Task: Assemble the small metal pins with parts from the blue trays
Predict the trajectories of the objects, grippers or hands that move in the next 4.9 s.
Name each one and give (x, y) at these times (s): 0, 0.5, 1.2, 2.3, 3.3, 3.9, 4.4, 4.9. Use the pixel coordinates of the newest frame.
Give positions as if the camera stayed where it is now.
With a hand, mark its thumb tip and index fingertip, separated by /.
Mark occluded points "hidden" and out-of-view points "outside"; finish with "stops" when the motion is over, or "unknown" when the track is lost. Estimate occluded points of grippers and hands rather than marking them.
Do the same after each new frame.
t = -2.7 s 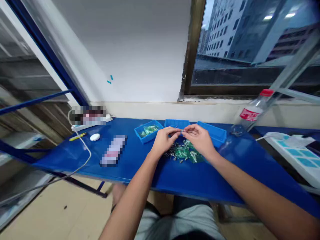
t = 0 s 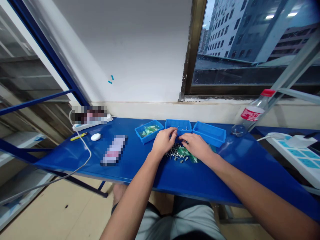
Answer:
left hand: (176, 132)/(179, 130) (178, 140)/(184, 132) (180, 136)/(181, 130) (180, 138)/(181, 137) (180, 138)/(182, 134) (181, 135)/(180, 128) (177, 132)/(179, 129) (176, 131)/(178, 128)
right hand: (183, 142)/(177, 141) (183, 137)/(180, 136) (184, 133)/(183, 132) (182, 136)/(182, 135) (183, 136)/(182, 135) (187, 135)/(184, 131) (195, 131)/(194, 131) (172, 161)/(169, 150)

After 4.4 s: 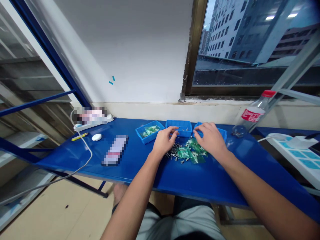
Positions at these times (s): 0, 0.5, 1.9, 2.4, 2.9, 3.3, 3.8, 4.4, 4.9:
left hand: (177, 132)/(179, 129) (176, 131)/(178, 128) (181, 132)/(181, 129) (181, 135)/(181, 128) (184, 136)/(185, 134) (181, 137)/(177, 132) (181, 141)/(180, 138) (182, 132)/(176, 127) (179, 143)/(182, 138)
right hand: (195, 132)/(194, 131) (172, 161)/(169, 150) (187, 133)/(186, 134) (185, 136)/(183, 136) (186, 136)/(184, 135) (184, 135)/(184, 134) (186, 139)/(186, 138) (183, 137)/(181, 140) (185, 129)/(185, 135)

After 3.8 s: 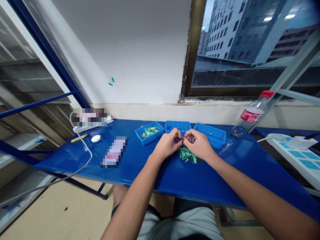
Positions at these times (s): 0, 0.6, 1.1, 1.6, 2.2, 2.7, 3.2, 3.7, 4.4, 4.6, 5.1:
small metal pin: (183, 138) (183, 135) (187, 131) (184, 133) (183, 132) (181, 135) (185, 133) (180, 135) (182, 136) (181, 136) (183, 134)
left hand: (181, 142)/(180, 139) (182, 133)/(175, 128) (179, 144)/(182, 139) (177, 144)/(181, 143) (176, 142)/(179, 139) (180, 138)/(179, 135) (183, 136)/(179, 128) (180, 137)/(179, 133) (181, 141)/(180, 136) (180, 142)/(180, 136) (181, 134)/(176, 127)
right hand: (186, 140)/(185, 139) (182, 138)/(181, 141) (185, 130)/(185, 136) (183, 133)/(184, 138) (184, 134)/(184, 138) (185, 137)/(182, 136) (186, 139)/(182, 131) (183, 138)/(181, 136) (184, 137)/(183, 137) (183, 139)/(181, 138) (182, 138)/(181, 140)

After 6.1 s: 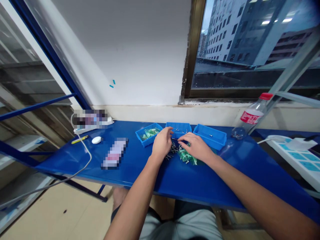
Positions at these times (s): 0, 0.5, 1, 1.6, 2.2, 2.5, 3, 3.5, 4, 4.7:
left hand: (169, 134)/(174, 129) (170, 135)/(174, 129) (177, 140)/(183, 133) (179, 140)/(183, 130) (181, 139)/(184, 137) (179, 140)/(182, 136) (181, 139)/(183, 136) (179, 139)/(182, 131) (178, 141)/(179, 139) (176, 144)/(179, 143)
right hand: (180, 142)/(177, 143) (178, 147)/(176, 148) (183, 138)/(183, 136) (185, 140)/(182, 136) (184, 138)/(182, 137) (183, 140)/(182, 137) (184, 140)/(181, 138) (184, 140)/(183, 136) (198, 133)/(196, 132) (189, 135)/(188, 136)

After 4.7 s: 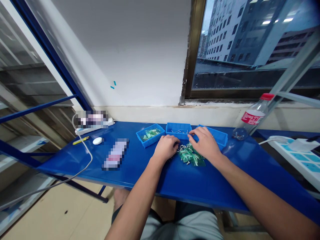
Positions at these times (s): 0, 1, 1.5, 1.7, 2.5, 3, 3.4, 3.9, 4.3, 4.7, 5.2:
small metal pin: hidden hidden (185, 134) (184, 135) (185, 136) (182, 138) (184, 141) (185, 138) (194, 129) (185, 134) (182, 135)
left hand: (177, 145)/(180, 143) (179, 141)/(184, 139) (183, 138)/(185, 135) (184, 140)/(186, 134) (186, 139)/(182, 129) (183, 140)/(184, 134) (183, 145)/(183, 130) (185, 140)/(181, 127) (182, 135)/(182, 129) (173, 124)/(175, 123) (178, 133)/(180, 131)
right hand: (190, 136)/(189, 136) (189, 136)/(187, 136) (186, 137)/(186, 134) (185, 136)/(187, 133) (187, 141)/(184, 134) (185, 142)/(183, 140) (186, 141)/(185, 142) (185, 143)/(183, 144) (192, 133)/(190, 136) (182, 133)/(183, 139) (175, 148)/(173, 148)

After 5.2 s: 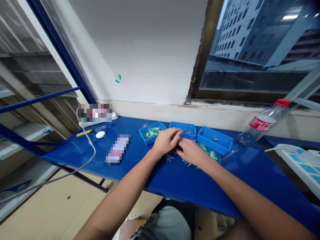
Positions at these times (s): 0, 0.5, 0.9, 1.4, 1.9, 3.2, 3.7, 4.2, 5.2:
left hand: (181, 133)/(183, 132) (182, 140)/(186, 135) (180, 138)/(185, 136) (184, 138)/(185, 138) (180, 141)/(182, 139) (180, 139)/(181, 134) (185, 150)/(186, 146) (184, 156)/(185, 151) (179, 149)/(182, 148)
right hand: (177, 148)/(174, 148) (184, 139)/(186, 136) (185, 139)/(184, 138) (186, 139)/(184, 136) (183, 139)/(184, 139) (185, 138)/(186, 135) (203, 133)/(201, 132) (196, 133)/(196, 134) (193, 135)/(194, 137)

